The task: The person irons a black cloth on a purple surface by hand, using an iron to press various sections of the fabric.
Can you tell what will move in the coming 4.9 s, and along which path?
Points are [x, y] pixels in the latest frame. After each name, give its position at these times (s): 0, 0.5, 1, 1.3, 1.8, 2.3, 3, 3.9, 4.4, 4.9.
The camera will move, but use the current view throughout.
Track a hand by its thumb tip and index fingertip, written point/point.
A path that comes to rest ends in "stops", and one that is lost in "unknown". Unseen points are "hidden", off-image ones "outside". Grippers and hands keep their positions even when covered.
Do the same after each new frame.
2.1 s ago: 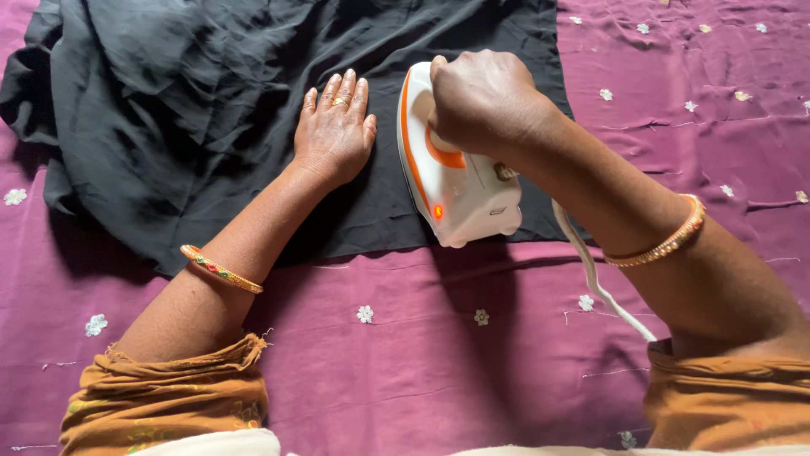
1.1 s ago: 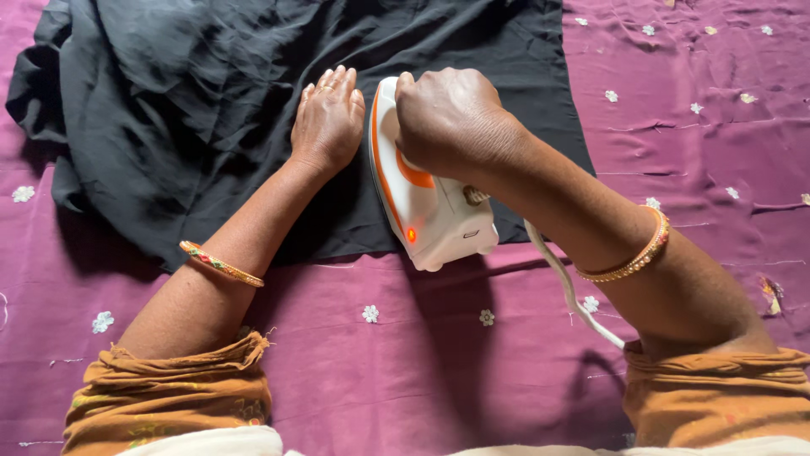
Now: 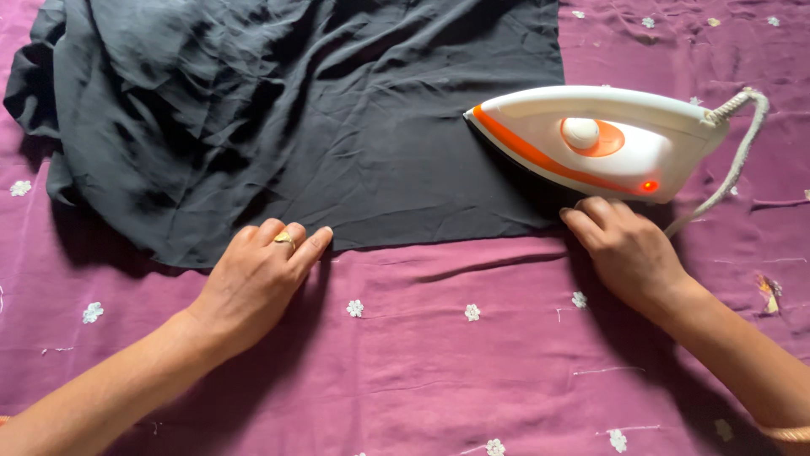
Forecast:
white and orange electric iron: [595, 142] [595, 142] [595, 142] [596, 124] [608, 100] [621, 219] [590, 200] [536, 150] [536, 214] [533, 113]
black cloth: [297, 120] [302, 137] [307, 136] [307, 136] [307, 125] [302, 137] stops
left hand: [307, 265]/[324, 232] [291, 300]/[294, 296] [381, 128]/[380, 104] [374, 112]/[348, 66] [583, 317]/[608, 307] [397, 154]/[381, 111] [375, 145]/[359, 102] [374, 145]/[359, 101] unknown
right hand: [585, 234]/[571, 218] [606, 264]/[589, 256] [602, 156]/[590, 99] [598, 111]/[590, 52] [602, 85]/[600, 19] [621, 202]/[620, 146] [591, 178]/[604, 123] [532, 114]/[549, 90] [535, 182]/[541, 125] [534, 109]/[513, 48]

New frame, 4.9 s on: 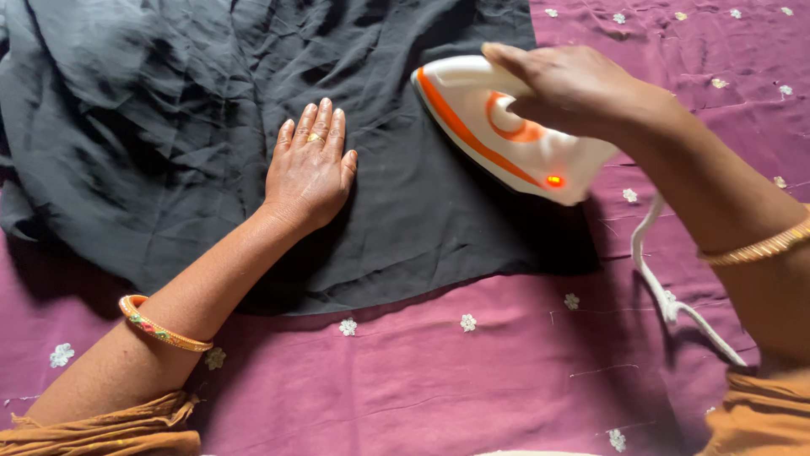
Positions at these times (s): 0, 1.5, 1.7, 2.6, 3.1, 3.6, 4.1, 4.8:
white and orange electric iron: [519, 124] [507, 254] [516, 250] [491, 254] [586, 239] [461, 130] [449, 215] [397, 158]
left hand: [353, 153]/[335, 110] [353, 154]/[336, 109] [352, 155]/[335, 110] [351, 152]/[335, 109] [350, 151]/[330, 107] [343, 146]/[322, 102] [337, 145]/[318, 102] [331, 143]/[312, 98]
right hand: [515, 111]/[490, 50] [513, 266]/[470, 229] [523, 263]/[479, 223] [486, 275]/[438, 227] [586, 227]/[549, 181] [437, 78]/[434, 51] [425, 172]/[440, 119] [370, 104]/[396, 93]

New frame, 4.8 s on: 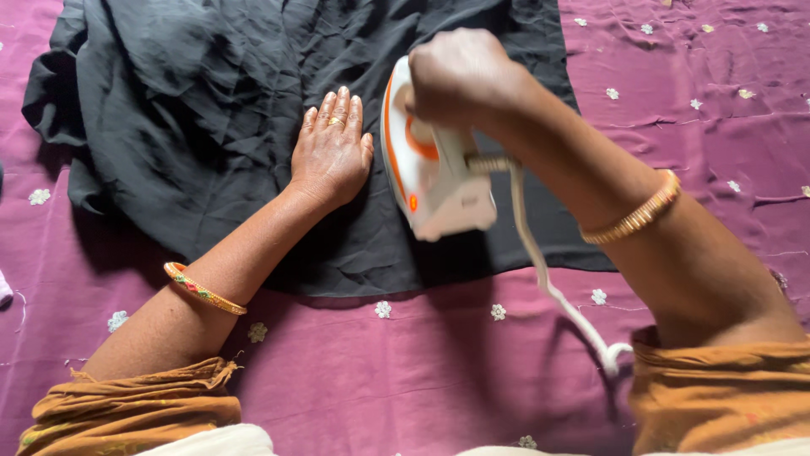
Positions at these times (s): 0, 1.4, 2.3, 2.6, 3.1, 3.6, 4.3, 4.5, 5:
white and orange electric iron: [437, 152] [429, 248] [424, 223] [421, 196] [420, 141] [443, 165] [568, 85] [517, 74] [581, 74]
left hand: [369, 138]/[353, 95] [359, 133]/[345, 94] [359, 132]/[346, 93] [360, 132]/[345, 93] [360, 132]/[346, 92] [359, 132]/[345, 92] [419, 155]/[409, 111] [426, 167]/[416, 120] [371, 138]/[354, 97]
right hand: [414, 100]/[438, 90] [409, 194]/[428, 166] [411, 169]/[433, 163] [407, 143]/[431, 139] [404, 89]/[422, 77] [429, 133]/[414, 76] [535, 79]/[536, 46] [497, 60]/[486, 31] [561, 63]/[558, 34]

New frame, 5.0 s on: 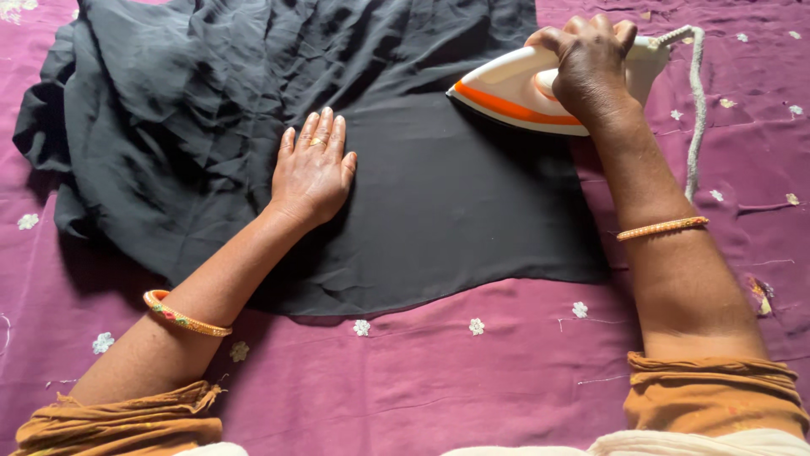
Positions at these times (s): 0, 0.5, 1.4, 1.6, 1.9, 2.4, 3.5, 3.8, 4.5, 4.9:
white and orange electric iron: [559, 89] [488, 91] [475, 165] [467, 126] [466, 95] [483, 181] [411, 180] [410, 248] [456, 209] [581, 228]
right hand: [540, 78]/[534, 51] [475, 77]/[458, 61] [457, 178]/[435, 144] [446, 131]/[428, 100] [428, 90]/[426, 61] [461, 188]/[444, 158] [405, 118]/[416, 116] [403, 182]/[413, 176] [424, 158]/[421, 133] [552, 216]/[531, 159]

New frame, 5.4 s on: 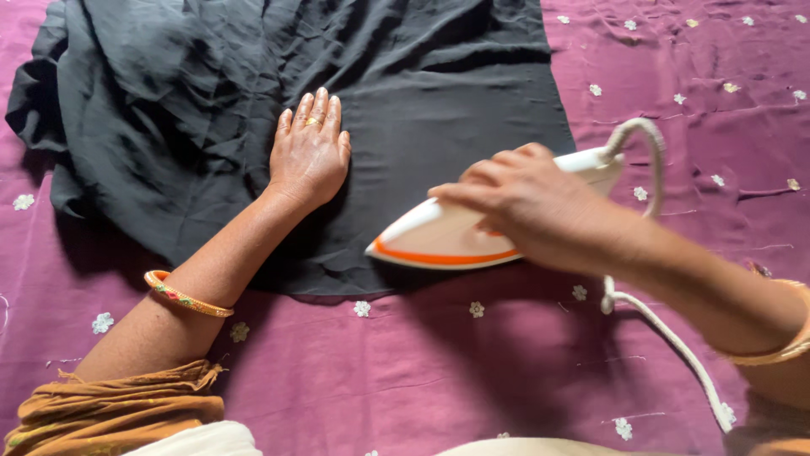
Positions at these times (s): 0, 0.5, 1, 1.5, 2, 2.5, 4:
white and orange electric iron: [499, 215] [601, 153] [475, 81] [569, 72] [483, 68] [485, 166] [543, 156]
right hand: [486, 233]/[440, 196] [571, 147]/[552, 114] [442, 70]/[434, 43] [531, 58]/[526, 28] [447, 56]/[438, 31] [456, 171]/[434, 151] [514, 157]/[498, 130]

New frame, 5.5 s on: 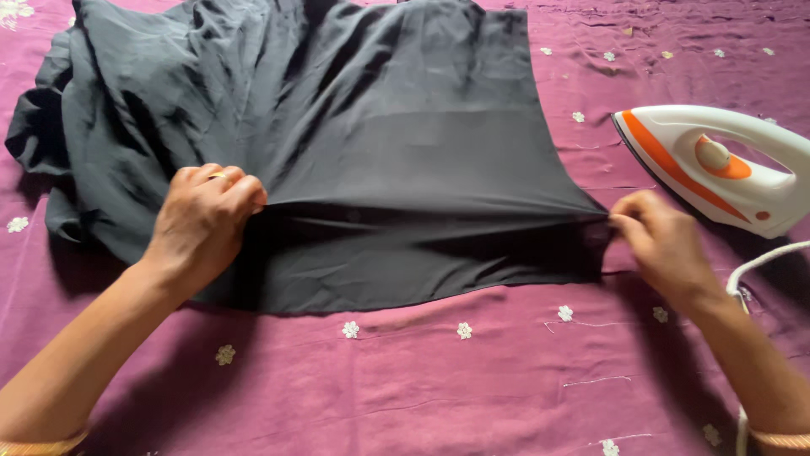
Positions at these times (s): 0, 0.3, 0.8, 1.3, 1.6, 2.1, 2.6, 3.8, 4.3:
black cloth: [304, 158] [319, 177] [337, 235] [324, 223] [330, 222] [332, 214] [328, 206] [333, 233] [333, 220]
left hand: [244, 209]/[257, 204] [241, 302]/[256, 298] [264, 148]/[291, 148] [294, 48]/[286, 32] [300, 42]/[294, 28] [267, 27]/[258, 22] [384, 127]/[376, 93] [200, 439]/[209, 427] [311, 73]/[293, 60]
right hand: [614, 220]/[615, 218] [673, 316]/[657, 298] [628, 180]/[607, 176] [471, 38]/[471, 36] [515, 9]/[522, 5] [510, 18]/[514, 0] [416, 118]/[416, 90] [633, 276]/[646, 286] [547, 70]/[551, 76]

